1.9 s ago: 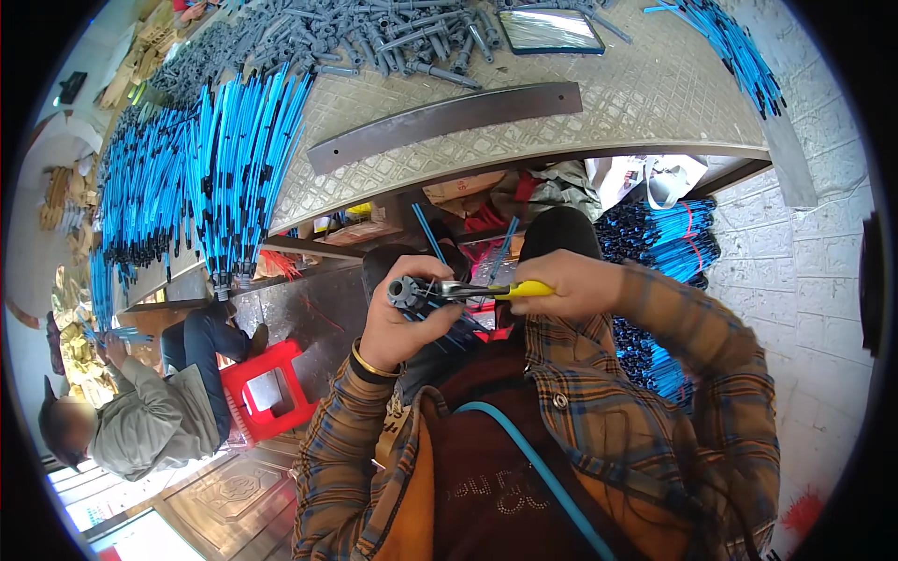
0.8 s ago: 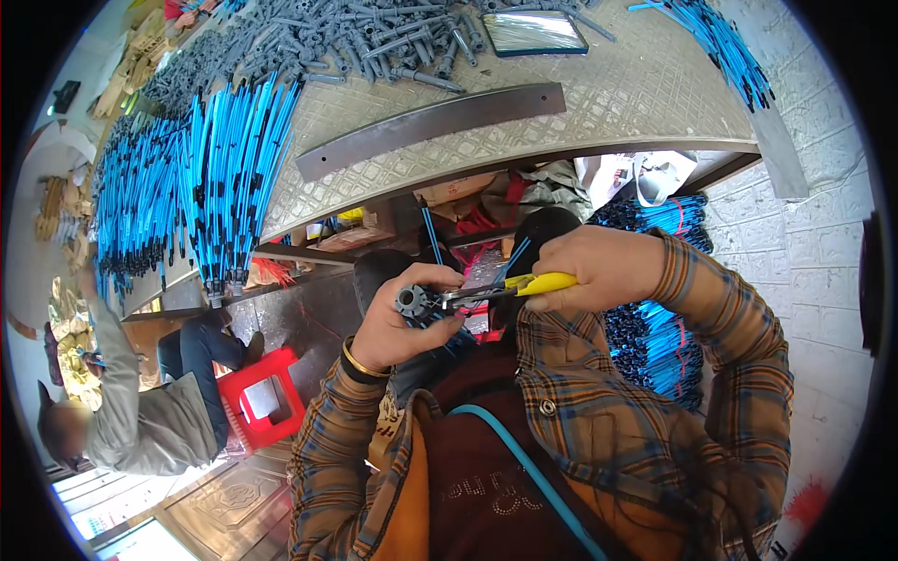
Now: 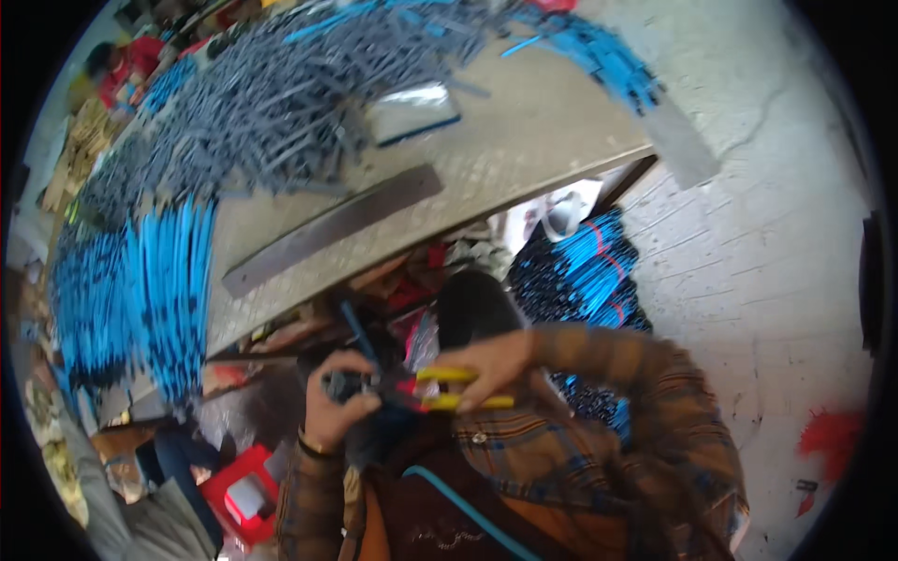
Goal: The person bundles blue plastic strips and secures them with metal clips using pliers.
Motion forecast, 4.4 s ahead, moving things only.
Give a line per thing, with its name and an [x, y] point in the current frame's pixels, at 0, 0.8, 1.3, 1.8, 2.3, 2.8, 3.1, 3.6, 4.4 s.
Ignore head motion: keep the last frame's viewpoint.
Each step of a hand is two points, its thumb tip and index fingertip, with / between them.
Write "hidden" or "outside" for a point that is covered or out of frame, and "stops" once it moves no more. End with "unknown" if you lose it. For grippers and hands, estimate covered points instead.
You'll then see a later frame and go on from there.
yellow-handled pliers: [424, 388] [437, 390] [425, 373] [413, 351] [413, 349] [430, 381] [428, 376] [433, 383] [449, 312]
left hand: [380, 404]/[368, 371] [387, 406]/[382, 359] [381, 391]/[375, 347] [378, 390]/[371, 345] [378, 387]/[370, 338] [389, 408]/[387, 357] [393, 407]/[392, 362] [393, 399]/[388, 371] [370, 385]/[366, 349]
right hand: [460, 412]/[422, 389] [477, 407]/[450, 417] [474, 409]/[440, 381] [454, 366]/[413, 318] [459, 379]/[428, 345] [455, 389]/[466, 405] [453, 381]/[464, 393] [448, 397]/[452, 401] [473, 345]/[474, 321]

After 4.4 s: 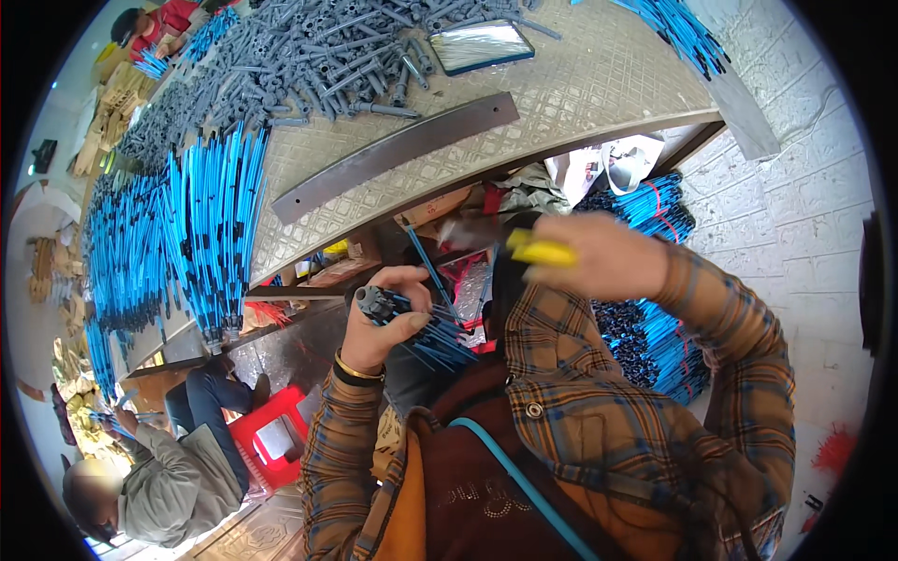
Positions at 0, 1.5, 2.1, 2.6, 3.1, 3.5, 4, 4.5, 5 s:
yellow-handled pliers: [516, 244] [616, 91] stops
wired bundle of blue umbrella ribs: [414, 323] [436, 334] [433, 384] [401, 385] [423, 381] [436, 377] [453, 355] [459, 370] [429, 374]
grey plastic notched tube: [386, 109] [386, 109] [386, 109] [386, 109] [386, 109] [386, 109] [386, 109] [347, 136] [417, 345]
left hand: [425, 320]/[423, 282] [318, 310]/[346, 302] [411, 386]/[428, 387] [383, 388]/[403, 378] [404, 394]/[418, 371] [417, 380]/[432, 358] [370, 196]/[376, 189] [341, 120]/[320, 116] [416, 352]/[424, 335]
right hand: [539, 282]/[541, 257] [446, 345]/[400, 285] [456, 401]/[440, 353] [482, 358]/[408, 323] [449, 389]/[413, 355] [453, 391]/[428, 374] [466, 365]/[451, 355] [480, 386]/[466, 374] [452, 380]/[430, 361]

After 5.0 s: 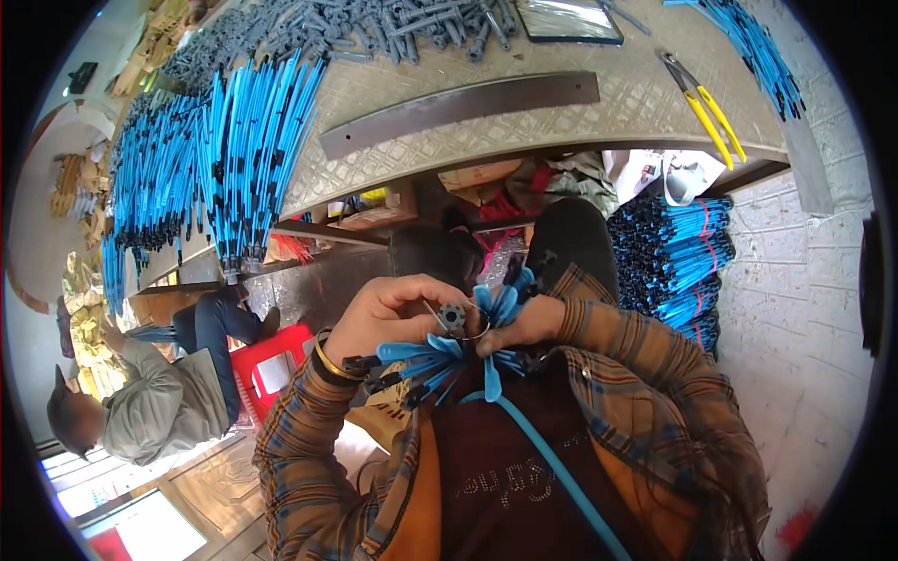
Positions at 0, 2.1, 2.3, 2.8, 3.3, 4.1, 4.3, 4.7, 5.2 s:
wired bundle of blue umbrella ribs: [456, 348] [469, 390] [471, 397] [477, 397] [471, 397] [477, 409] [466, 390] [415, 255] [408, 270]
grey plastic notched tube: [452, 317] [470, 383] [475, 392] [482, 390] [470, 391] [487, 406] [474, 386] [414, 254] [406, 275]
left hand: [449, 324]/[462, 307] [471, 405]/[463, 370] [470, 411]/[456, 365] [472, 415]/[470, 372] [464, 415]/[454, 377] [473, 428]/[498, 335] [453, 344]/[443, 261] [448, 305]/[389, 250] [417, 282]/[401, 262]
right hand: [477, 359]/[457, 334] [482, 383]/[466, 355] [487, 393]/[466, 366] [487, 391]/[467, 371] [479, 383]/[474, 361] [502, 402]/[468, 385] [485, 377]/[456, 349] [426, 277]/[425, 232] [421, 321]/[417, 264]

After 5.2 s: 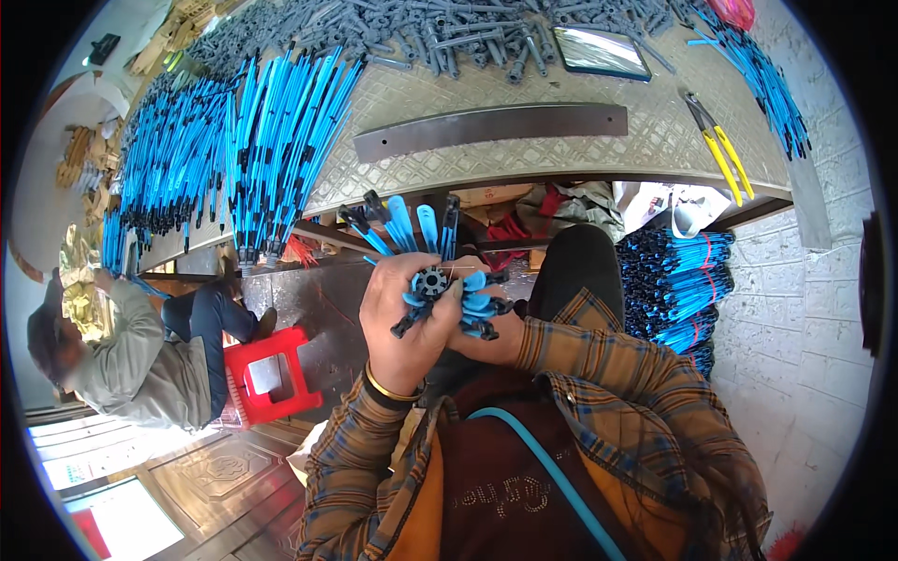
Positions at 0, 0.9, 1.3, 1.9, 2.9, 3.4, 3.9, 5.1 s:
yellow-handled pliers: [717, 142] [710, 135] [696, 182] [536, 295] [555, 326] [538, 357] [544, 340] [542, 343]
wired bundle of blue umbrella ribs: [432, 278] [424, 317] [440, 314] [459, 328] [469, 338] [462, 340] [461, 320] [465, 310]
grey plastic notched tube: [431, 282] [414, 316] [439, 312] [456, 328] [462, 339] [460, 338] [455, 318] [462, 309]
left hand: [444, 289]/[432, 267] [452, 323]/[438, 314] [471, 317]/[455, 303] [480, 336]/[468, 310] [485, 347]/[482, 323] [491, 373]/[479, 328] [494, 356]/[492, 305] [493, 351]/[501, 300]
right hand: [437, 330]/[439, 273] [708, 147]/[718, 131] [705, 220]/[697, 212] [590, 297]/[562, 280] [600, 358]/[569, 334] [566, 379]/[546, 378] [576, 366]/[538, 346] [571, 369]/[533, 328]

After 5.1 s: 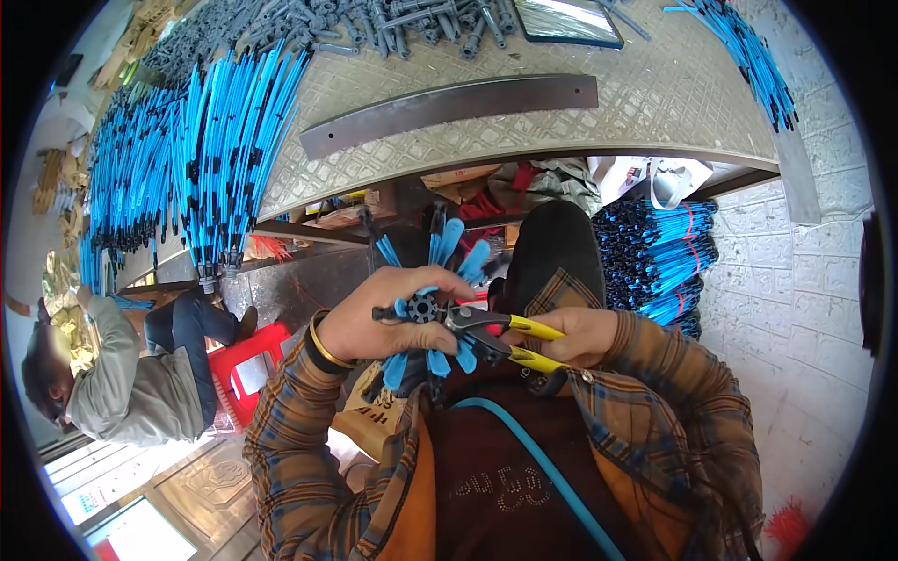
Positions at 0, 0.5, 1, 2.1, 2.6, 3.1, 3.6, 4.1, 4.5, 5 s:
yellow-handled pliers: [509, 338] [503, 330] [512, 326] [517, 312] [700, 140] [698, 105] stops
wired bundle of blue umbrella ribs: [425, 309] [435, 303] [441, 319] [442, 320] [404, 297] [390, 296] [219, 136] [191, 165] [208, 105] [208, 105]
left hand: [458, 350]/[462, 295] [458, 346]/[469, 289] [460, 356]/[476, 304] [464, 351]/[469, 300] [463, 301]/[462, 253] [457, 311]/[470, 250] [171, 311]/[163, 286] [204, 255]/[180, 248] [242, 221]/[225, 206] [322, 144]/[305, 114]
right hand: [545, 360]/[503, 317] [530, 348]/[510, 331] [553, 338]/[541, 348] [547, 340]/[548, 327] [704, 173]/[708, 151] [509, 248]/[481, 212] [320, 139]/[318, 120] [256, 156]/[276, 173] [407, 61]/[409, 40] [748, 85]/[756, 89]

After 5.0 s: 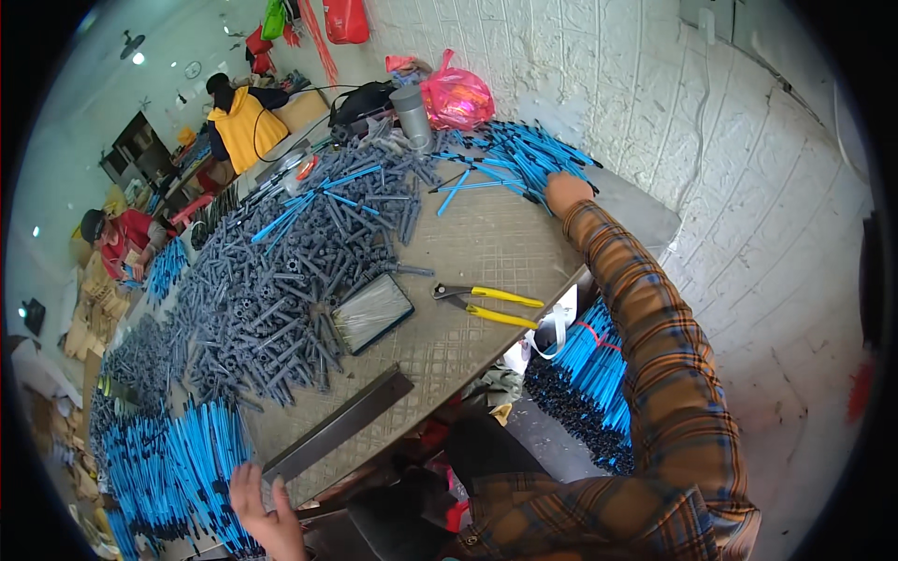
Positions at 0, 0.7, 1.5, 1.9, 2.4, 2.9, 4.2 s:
small bunch of loose blue ribs: [533, 171] [436, 201] [290, 332] [316, 347] [252, 382] [287, 432] [338, 477]
blue rib with black joints: hidden hidden hidden hidden hidden [490, 246] [509, 201]
left hand: [273, 487]/[255, 474] [331, 396]/[335, 386] [211, 359]/[217, 345] [224, 373]/[242, 368] [162, 425]/[168, 400] [197, 441]/[208, 420] [305, 472]/[309, 436]
right hand: [544, 187]/[553, 181] [480, 235]/[486, 229] [404, 325]/[394, 312] [405, 300]/[402, 294] [383, 316]/[368, 285] [440, 425]/[387, 425] [529, 219]/[534, 209]

